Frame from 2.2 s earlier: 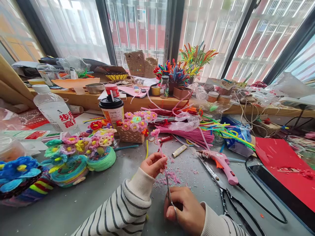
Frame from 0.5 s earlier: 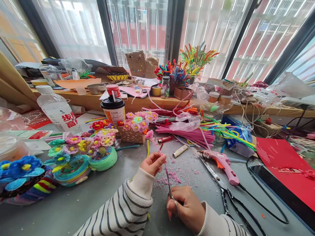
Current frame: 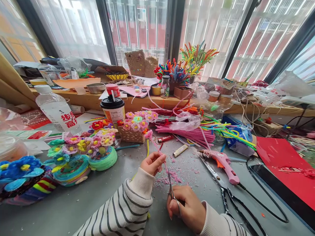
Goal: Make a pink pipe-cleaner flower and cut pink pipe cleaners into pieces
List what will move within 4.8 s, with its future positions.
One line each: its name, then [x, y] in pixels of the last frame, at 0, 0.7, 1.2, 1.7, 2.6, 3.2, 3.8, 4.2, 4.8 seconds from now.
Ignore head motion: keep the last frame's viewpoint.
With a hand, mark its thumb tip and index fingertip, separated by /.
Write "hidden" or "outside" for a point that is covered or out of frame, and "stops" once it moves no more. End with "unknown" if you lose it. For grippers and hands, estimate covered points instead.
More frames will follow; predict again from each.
pink pipe-cleaner flower with stem: [155, 144] [157, 144] [156, 145] [154, 144] [158, 143] [159, 143] [162, 143] [163, 144] [165, 146]
right hand: [171, 204]/[171, 221] [168, 204]/[174, 221] [171, 203]/[172, 216] [166, 198]/[175, 215] [170, 210]/[172, 218] [165, 205]/[174, 219] [170, 209]/[173, 227] [168, 208]/[173, 227] [171, 211]/[173, 229]

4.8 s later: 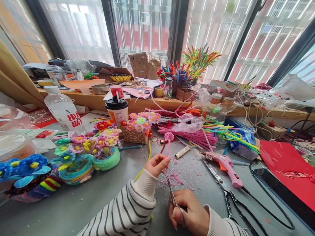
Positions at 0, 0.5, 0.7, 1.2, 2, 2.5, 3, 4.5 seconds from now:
pink pipe-cleaner flower with stem: [168, 147] [167, 145] [165, 144] [166, 144] [162, 145] [160, 144] [162, 144] [158, 145]
left hand: [171, 158]/[168, 163] [169, 157]/[166, 160] [167, 156]/[165, 159] [168, 156]/[166, 160] [168, 156]/[165, 159] [166, 155]/[163, 157] [168, 156]/[164, 158] [166, 155]/[161, 157]
right hand: [175, 212]/[176, 231] [175, 211]/[176, 231] [175, 210]/[177, 230] [170, 208]/[177, 228] [171, 208]/[175, 229] [170, 204]/[176, 226] [173, 208]/[176, 228] [173, 201]/[176, 223]

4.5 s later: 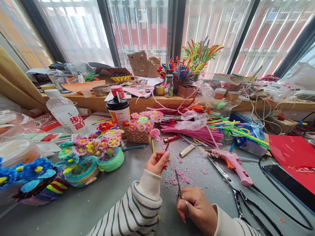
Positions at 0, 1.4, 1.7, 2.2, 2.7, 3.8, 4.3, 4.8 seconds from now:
pink pipe-cleaner flower with stem: [161, 144] [161, 143] [162, 143] [162, 143] [161, 142] [160, 160] [189, 209] [178, 204]
small silver scissors: [180, 189] [180, 188] [179, 189] [179, 188] [181, 189] [206, 170] [206, 171] [201, 170]
left hand: [170, 154]/[165, 157] [170, 154]/[166, 157] [171, 155]/[167, 157] [171, 155]/[166, 156] [169, 154]/[167, 156] [184, 165]/[184, 167] [192, 183]/[198, 184] [190, 177]/[178, 168]
right hand: [179, 202]/[184, 224] [180, 199]/[186, 224] [182, 201]/[185, 225] [179, 197]/[186, 225] [184, 204]/[184, 228] [196, 171]/[187, 178] [197, 168]/[189, 173] [200, 173]/[183, 183]

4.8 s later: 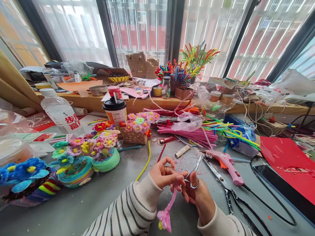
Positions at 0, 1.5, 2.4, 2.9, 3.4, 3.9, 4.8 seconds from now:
small silver scissors: [195, 170] [184, 179] [183, 177] [185, 177] [185, 176] stops
left hand: [183, 176]/[172, 168] [185, 184]/[176, 173] [185, 181]/[176, 174] [184, 178]/[175, 173] [185, 180]/[176, 174] [185, 179]/[177, 178] [184, 175]/[176, 177]
right hand: [193, 173]/[177, 183] [186, 191]/[175, 213] [180, 186]/[183, 213] [187, 189]/[178, 209] [182, 188]/[186, 211] [185, 188]/[186, 212] [186, 183]/[186, 206]

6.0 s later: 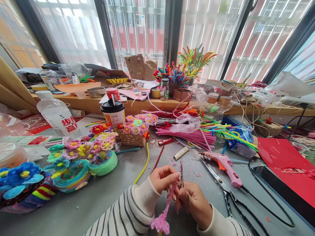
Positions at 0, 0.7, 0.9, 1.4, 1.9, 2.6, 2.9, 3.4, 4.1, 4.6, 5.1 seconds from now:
pink pipe-cleaner flower with stem: [167, 206] [183, 190] [182, 189] [181, 186] [177, 185] [155, 155] [150, 153] [166, 166] [176, 164] [185, 167] [177, 157]
small silver scissors: [182, 180] [195, 171] [195, 170] [196, 170] [194, 171] [186, 177] [188, 176] [194, 179] [196, 169] [201, 164] [180, 184]
left hand: [181, 174]/[178, 180] [186, 190]/[184, 197] [186, 189]/[182, 195] [185, 188]/[182, 188] [180, 182]/[184, 173] [159, 158]/[161, 155] [152, 155]/[151, 151] [168, 160]/[169, 161] [179, 174]/[179, 173] [184, 184]/[183, 184] [178, 175]/[176, 179]
right hand: [180, 190]/[174, 208] [194, 178]/[187, 200] [195, 177]/[185, 199] [195, 176]/[184, 197] [193, 176]/[182, 196] [185, 186]/[175, 203] [186, 186]/[175, 194] [175, 189]/[176, 197] [180, 173]/[180, 175] [184, 163]/[183, 167] [180, 200]/[172, 210]

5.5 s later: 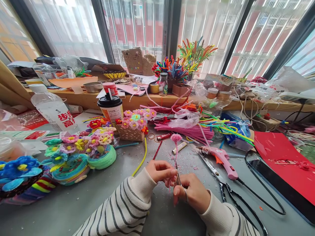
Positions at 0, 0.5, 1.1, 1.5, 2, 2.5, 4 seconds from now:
pink pipe-cleaner flower with stem: [176, 152] [175, 153] [174, 153] [175, 155] [176, 155] [176, 155] [175, 160]
left hand: [178, 172]/[175, 177] [179, 175]/[173, 174] [179, 175]/[173, 175] [180, 177]/[174, 176] [181, 178]/[174, 176] [181, 178]/[173, 177] [179, 173]/[172, 176]
right hand: [175, 189]/[173, 207] [175, 188]/[173, 209] [174, 187]/[176, 209] [176, 186]/[178, 211] [177, 185]/[180, 211] [178, 183]/[182, 207] [173, 188]/[178, 208]

